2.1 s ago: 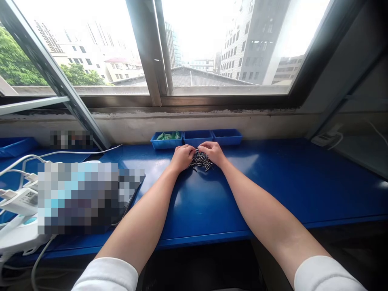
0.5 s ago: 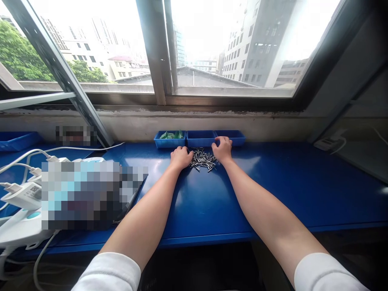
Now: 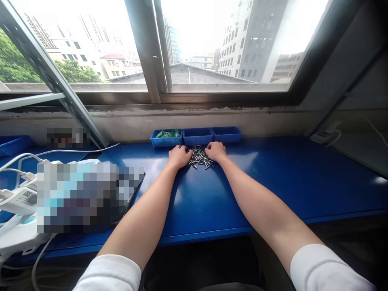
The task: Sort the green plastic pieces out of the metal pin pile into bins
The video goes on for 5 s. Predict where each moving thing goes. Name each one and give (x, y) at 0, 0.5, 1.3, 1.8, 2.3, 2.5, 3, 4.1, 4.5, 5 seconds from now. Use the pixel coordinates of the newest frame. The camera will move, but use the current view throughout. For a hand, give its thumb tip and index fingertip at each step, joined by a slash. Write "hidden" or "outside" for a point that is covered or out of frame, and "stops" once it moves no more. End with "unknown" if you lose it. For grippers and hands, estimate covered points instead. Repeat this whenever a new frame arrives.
left hand: (193, 150)/(188, 150) (192, 151)/(188, 150) (195, 147)/(197, 148) (190, 144)/(188, 135) (187, 146)/(188, 143) (187, 147)/(188, 143) (191, 150)/(190, 148) (195, 146)/(194, 144) (197, 148)/(197, 147) (194, 147)/(196, 150)
right hand: (207, 149)/(207, 151) (207, 141)/(206, 144) (198, 142)/(200, 143) (203, 142)/(204, 133) (201, 148)/(207, 132) (203, 144)/(206, 132) (210, 148)/(212, 151) (207, 142)/(206, 140) (200, 141)/(201, 145) (197, 143)/(200, 147)

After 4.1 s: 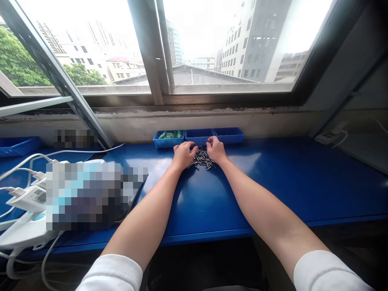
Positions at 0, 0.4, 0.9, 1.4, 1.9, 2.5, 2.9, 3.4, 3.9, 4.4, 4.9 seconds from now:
left hand: (196, 146)/(196, 145) (199, 148)/(199, 147) (195, 147)/(198, 151) (194, 145)/(197, 145) (189, 143)/(189, 144) (190, 147)/(189, 147) (191, 148)/(190, 147) (192, 148)/(191, 148) (200, 151)/(200, 149) (196, 150)/(196, 151) (184, 147)/(183, 144)
right hand: (208, 143)/(207, 140) (201, 142)/(203, 145) (199, 144)/(202, 148) (205, 141)/(203, 145) (217, 143)/(220, 132) (213, 145)/(212, 145) (209, 152)/(209, 153) (210, 145)/(208, 147) (202, 145)/(204, 145) (202, 146)/(201, 146) (220, 141)/(224, 131)

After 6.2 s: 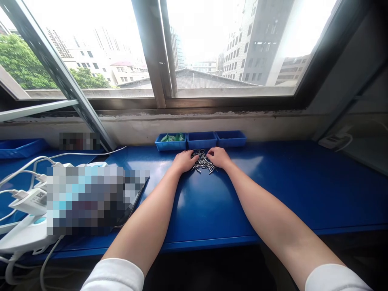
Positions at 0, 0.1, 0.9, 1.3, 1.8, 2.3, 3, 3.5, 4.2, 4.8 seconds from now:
left hand: (199, 156)/(195, 152) (199, 156)/(195, 152) (197, 153)/(193, 149) (202, 152)/(201, 150) (196, 151)/(199, 154) (193, 150)/(192, 147) (194, 151)/(191, 150) (199, 155)/(195, 153) stops
right hand: (208, 155)/(207, 156) (208, 155)/(207, 156) (210, 148)/(208, 150) (204, 144)/(205, 146) (202, 148)/(203, 150) (212, 147)/(214, 138) (212, 149)/(216, 137) (204, 155)/(206, 155) (206, 154)/(206, 156) (204, 148)/(204, 155)

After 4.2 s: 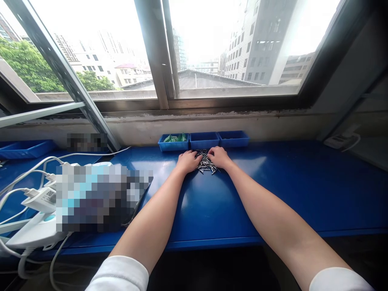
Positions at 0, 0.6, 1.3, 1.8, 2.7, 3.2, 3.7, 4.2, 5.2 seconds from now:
right hand: (208, 154)/(208, 156) (206, 148)/(206, 156) (206, 149)/(205, 154) (203, 151)/(201, 151) (204, 151)/(209, 139) (204, 152)/(208, 147) (206, 155)/(206, 157) (206, 148)/(208, 152) (208, 149)/(207, 148)

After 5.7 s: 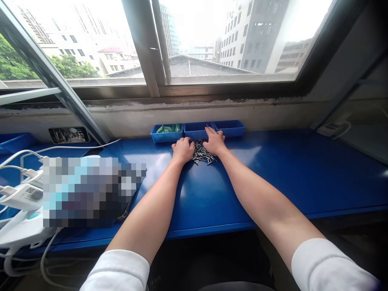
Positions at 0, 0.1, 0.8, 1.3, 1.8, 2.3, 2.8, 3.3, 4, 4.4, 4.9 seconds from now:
left hand: (192, 142)/(192, 140) (193, 142)/(192, 141) (196, 145)/(195, 145) (196, 146)/(195, 146) (196, 146)/(195, 146) (196, 143)/(196, 141) (200, 143)/(201, 144) (195, 142)/(192, 140) (193, 144)/(188, 143) stops
right hand: (205, 142)/(205, 128) (205, 143)/(204, 128) (210, 142)/(209, 141) (206, 145)/(206, 147) (202, 147)/(204, 149) (203, 137)/(203, 140) (199, 137)/(202, 140) (209, 131)/(206, 136) (207, 136)/(211, 128) stops

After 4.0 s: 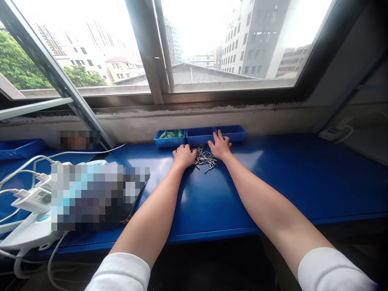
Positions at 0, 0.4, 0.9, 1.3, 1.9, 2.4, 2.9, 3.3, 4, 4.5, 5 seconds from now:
blue plastic bin: (231, 133) (231, 133) (231, 133) (231, 133) (231, 133) (230, 134) (229, 134) (229, 133) (237, 133) (241, 133) (241, 133)
left hand: (196, 149)/(191, 148) (196, 149)/(191, 148) (196, 149)/(191, 149) (196, 149)/(191, 149) (196, 149)/(191, 149) (195, 149)/(191, 149) (195, 149)/(191, 149) (196, 149)/(191, 149) (196, 149)/(191, 149) (196, 150)/(192, 149) (177, 148)/(178, 144)
right hand: (209, 141)/(213, 133) (208, 141)/(213, 133) (210, 139)/(214, 132) (210, 137)/(213, 132) (207, 140)/(211, 134) (223, 137)/(221, 134) (220, 142)/(220, 137) (215, 146)/(217, 136) (228, 135)/(227, 135) (220, 143)/(217, 140) (225, 138)/(223, 138)

